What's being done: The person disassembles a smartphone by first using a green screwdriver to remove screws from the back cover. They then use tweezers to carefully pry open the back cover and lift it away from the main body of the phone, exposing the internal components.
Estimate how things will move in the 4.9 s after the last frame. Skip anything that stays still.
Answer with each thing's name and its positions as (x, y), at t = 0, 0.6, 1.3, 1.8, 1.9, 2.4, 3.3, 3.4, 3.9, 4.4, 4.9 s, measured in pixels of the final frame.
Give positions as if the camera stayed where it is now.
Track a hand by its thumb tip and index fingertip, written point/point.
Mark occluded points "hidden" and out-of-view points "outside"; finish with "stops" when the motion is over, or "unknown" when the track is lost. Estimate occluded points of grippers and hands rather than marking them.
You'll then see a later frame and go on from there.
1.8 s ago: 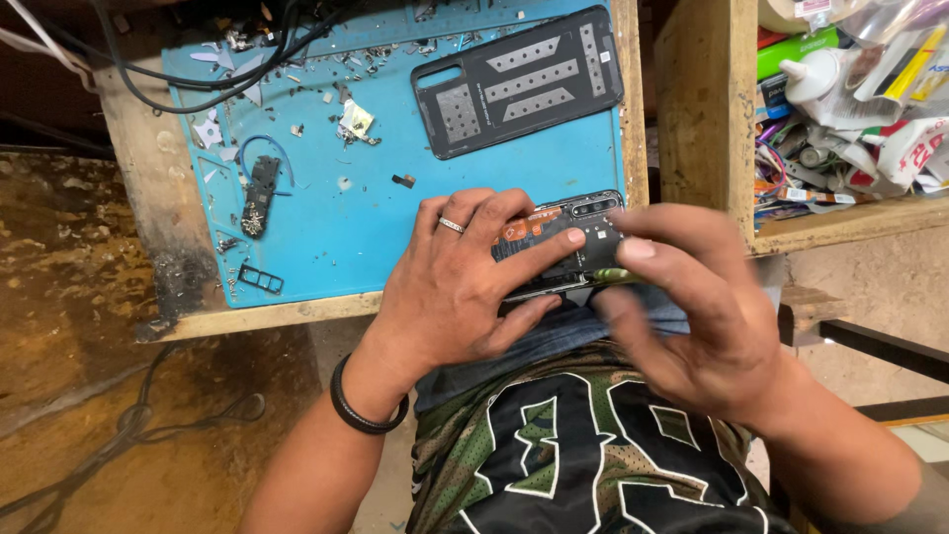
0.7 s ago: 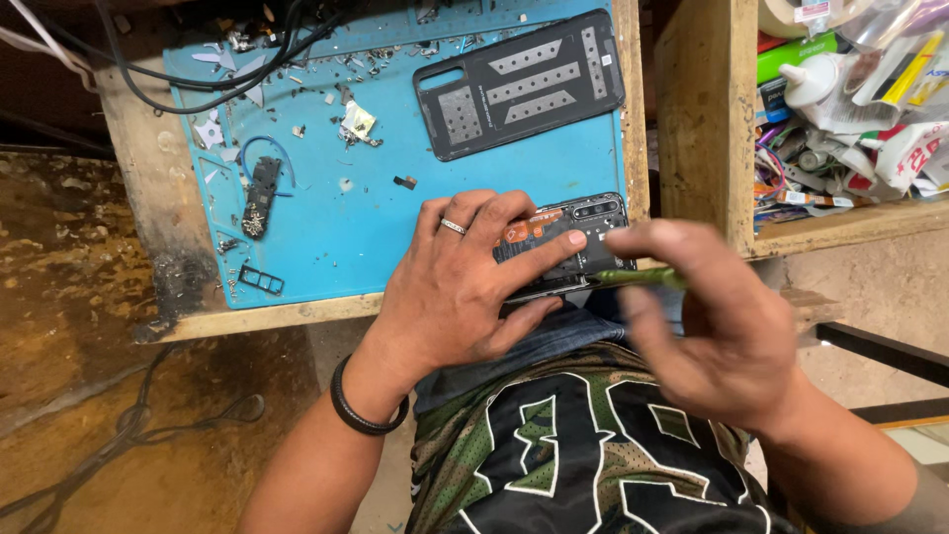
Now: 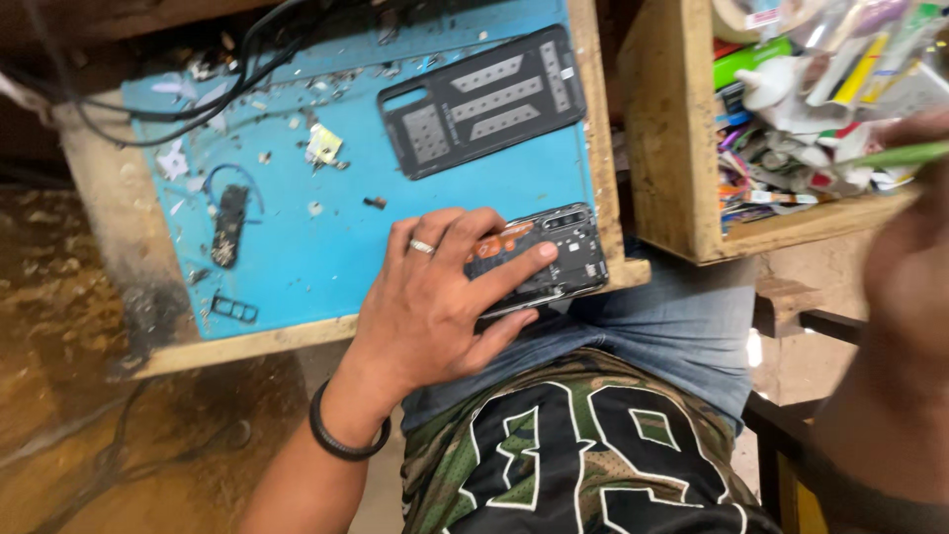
green screwdriver: (899, 156) (874, 121) (855, 95) hidden hidden hidden (851, 195) stops
curved metal tweezers: hidden hidden (804, 119) (803, 99) (791, 127) (818, 156) (684, 159) (690, 162) (663, 163) stops
left hand: (529, 316)/(548, 250) (533, 308)/(552, 242) (536, 311)/(527, 236) (540, 312)/(524, 233) (543, 312)/(525, 232) (538, 302)/(527, 234) (556, 229)/(545, 220) stops
right hand: (744, 220)/(766, 149) (761, 187)/(759, 158) (811, 127)/(838, 95) (837, 98)/(809, 106) (823, 105)/(798, 114) (808, 162)/(818, 161) (674, 166)/(736, 111) (659, 175)/(733, 122) (633, 185)/(688, 122) (625, 187)/(678, 125) (626, 184)/(681, 123)

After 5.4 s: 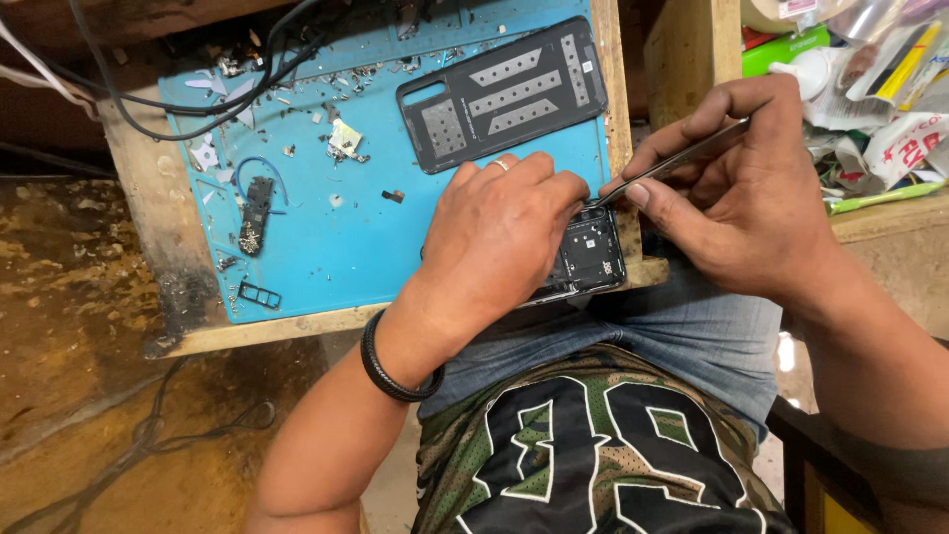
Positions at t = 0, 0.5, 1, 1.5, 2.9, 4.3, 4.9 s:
curved metal tweezers: (675, 160) (699, 162) (701, 168) (683, 171) (719, 257) (725, 276) (684, 292)
left hand: (572, 208)/(572, 204) (577, 203)/(576, 195) (516, 99)/(499, 91) (594, 214)/(583, 206) (521, 317)/(516, 233) (580, 209)/(570, 194) (546, 236)/(567, 210)
right hand: (644, 185)/(703, 122) (664, 184)/(739, 123) (670, 188)/(737, 127) (659, 190)/(712, 130) (743, 279)/(746, 253) (683, 279)/(701, 259) (650, 276)/(679, 267)

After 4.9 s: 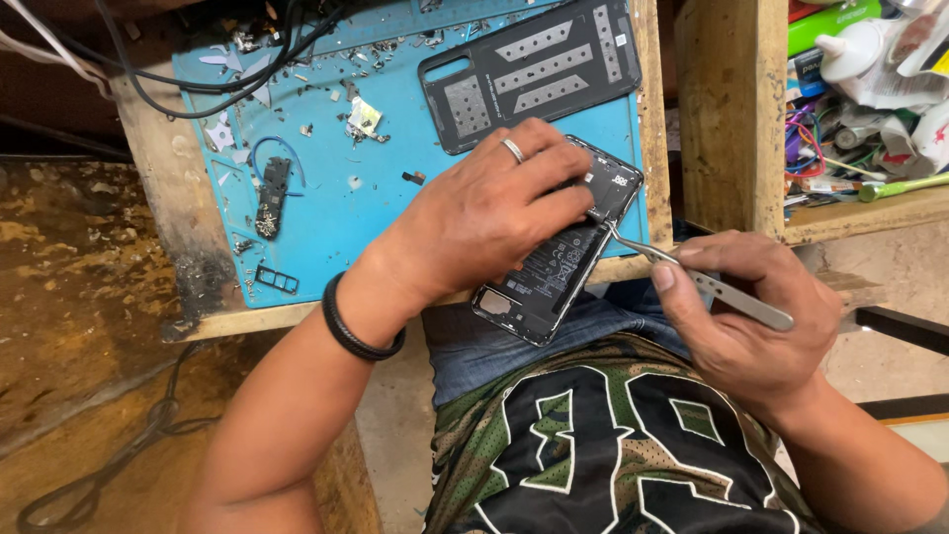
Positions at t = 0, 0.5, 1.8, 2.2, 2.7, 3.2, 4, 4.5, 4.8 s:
curved metal tweezers: (704, 282) (688, 287) (672, 287) (666, 288) (663, 284) (663, 281) (667, 283) (653, 287) (639, 274)
left hand: (559, 222)/(581, 194) (567, 221)/(588, 187) (565, 217)/(582, 187) (569, 212)/(584, 186) (567, 213)/(583, 186) (570, 211)/(581, 189) (569, 218)/(585, 189) (543, 207)/(560, 183) (535, 204)/(552, 184)
right hand: (668, 264)/(699, 255) (652, 264)/(687, 264) (637, 265)/(669, 262) (634, 263)/(666, 258) (632, 264)/(664, 262) (626, 257)/(660, 261) (635, 256)/(666, 259) (612, 258)/(648, 263) (603, 246)/(638, 250)

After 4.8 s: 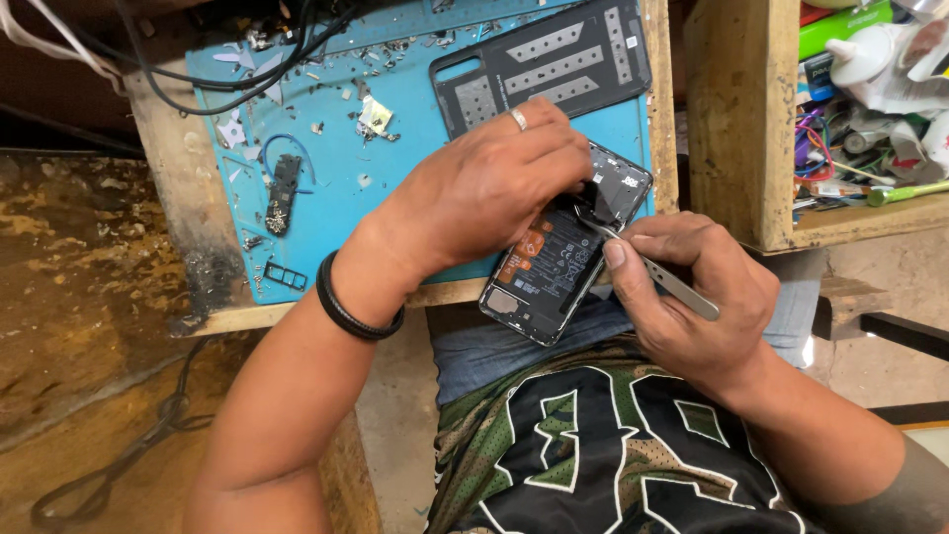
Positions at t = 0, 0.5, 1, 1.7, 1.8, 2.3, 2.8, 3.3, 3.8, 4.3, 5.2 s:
opened black smartphone: (565, 243) (566, 242) (566, 245) (568, 244) (570, 245) (560, 240) (559, 242) (535, 242) (523, 246) stops
curved metal tweezers: (652, 270) (640, 263) (619, 268) (605, 258) (607, 258) (636, 272) (639, 281) (675, 197) (628, 192) (618, 182) (600, 194)
left hand: (549, 199)/(568, 180) (551, 194)/(568, 177) (558, 192)/(571, 179) (570, 181)/(575, 172) (569, 180)/(575, 171) (536, 208)/(527, 180) (573, 322)/(524, 222) (530, 312)/(512, 218) (527, 313)/(519, 233) stops
right hand: (616, 242)/(651, 246) (605, 236)/(639, 239) (590, 248)/(620, 252) (586, 255)/(608, 257) (586, 254)/(606, 256) (601, 245)/(634, 249) (607, 254)/(640, 252) (582, 277)/(629, 208) (582, 228)/(600, 217) (576, 232)/(594, 209) (577, 231)/(573, 200)

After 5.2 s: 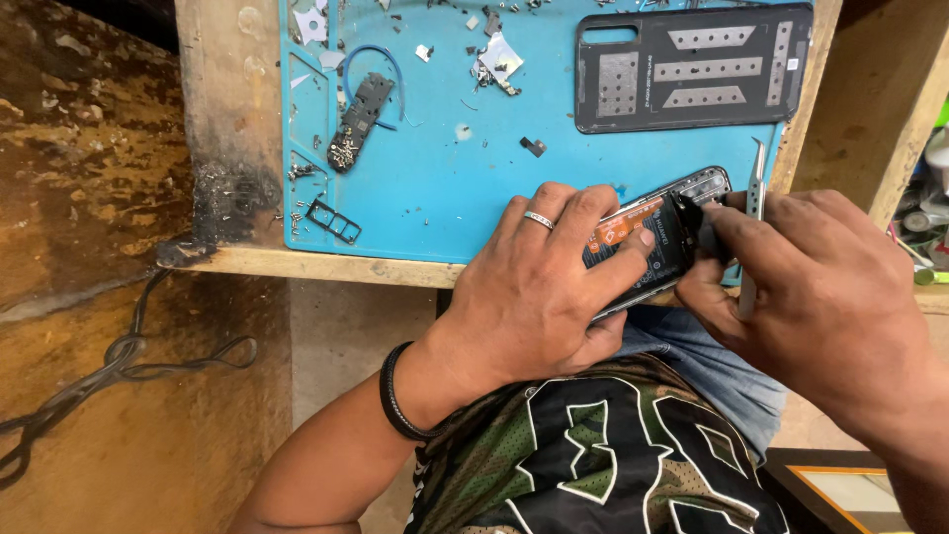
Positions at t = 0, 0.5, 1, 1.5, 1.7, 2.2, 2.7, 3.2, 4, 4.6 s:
curved metal tweezers: (753, 223) (755, 229) (766, 222) (802, 209) (805, 213) (797, 210) (799, 205) (807, 210) (823, 207) (788, 220)
right hand: (703, 252)/(719, 220) (709, 258)/(715, 212) (707, 266)/(723, 216) (703, 259)/(753, 204) (698, 251)/(758, 207) (698, 253)/(758, 207) (708, 251)/(764, 207) (706, 257)/(762, 231) (715, 256)/(776, 229) (704, 262)/(748, 240)

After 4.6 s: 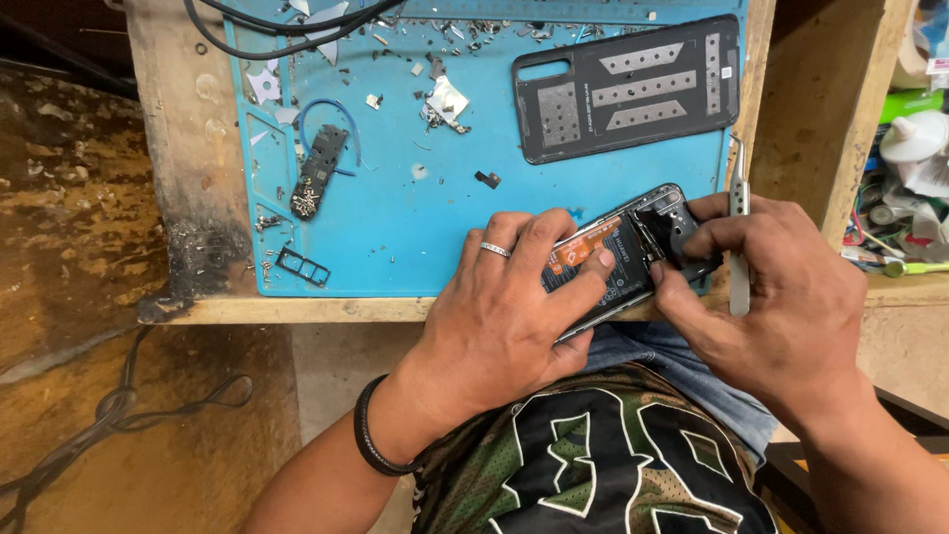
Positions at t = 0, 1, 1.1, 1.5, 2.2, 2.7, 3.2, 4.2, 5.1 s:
opened black smartphone: (598, 264) (601, 266) (601, 266) (603, 266) (601, 265) (604, 271) (615, 280) (633, 291) (618, 291)
curved metal tweezers: (738, 225) (748, 219) (749, 219) (751, 218) (748, 215) (779, 215) (813, 201) (848, 249) (710, 347)
right hand: (664, 270)/(702, 247) (657, 262)/(716, 231) (657, 263)/(715, 231) (656, 264)/(719, 224) (651, 253)/(716, 225) (676, 282)/(739, 224) (727, 253)/(766, 208) (809, 303)/(819, 252) (683, 358)/(698, 315)

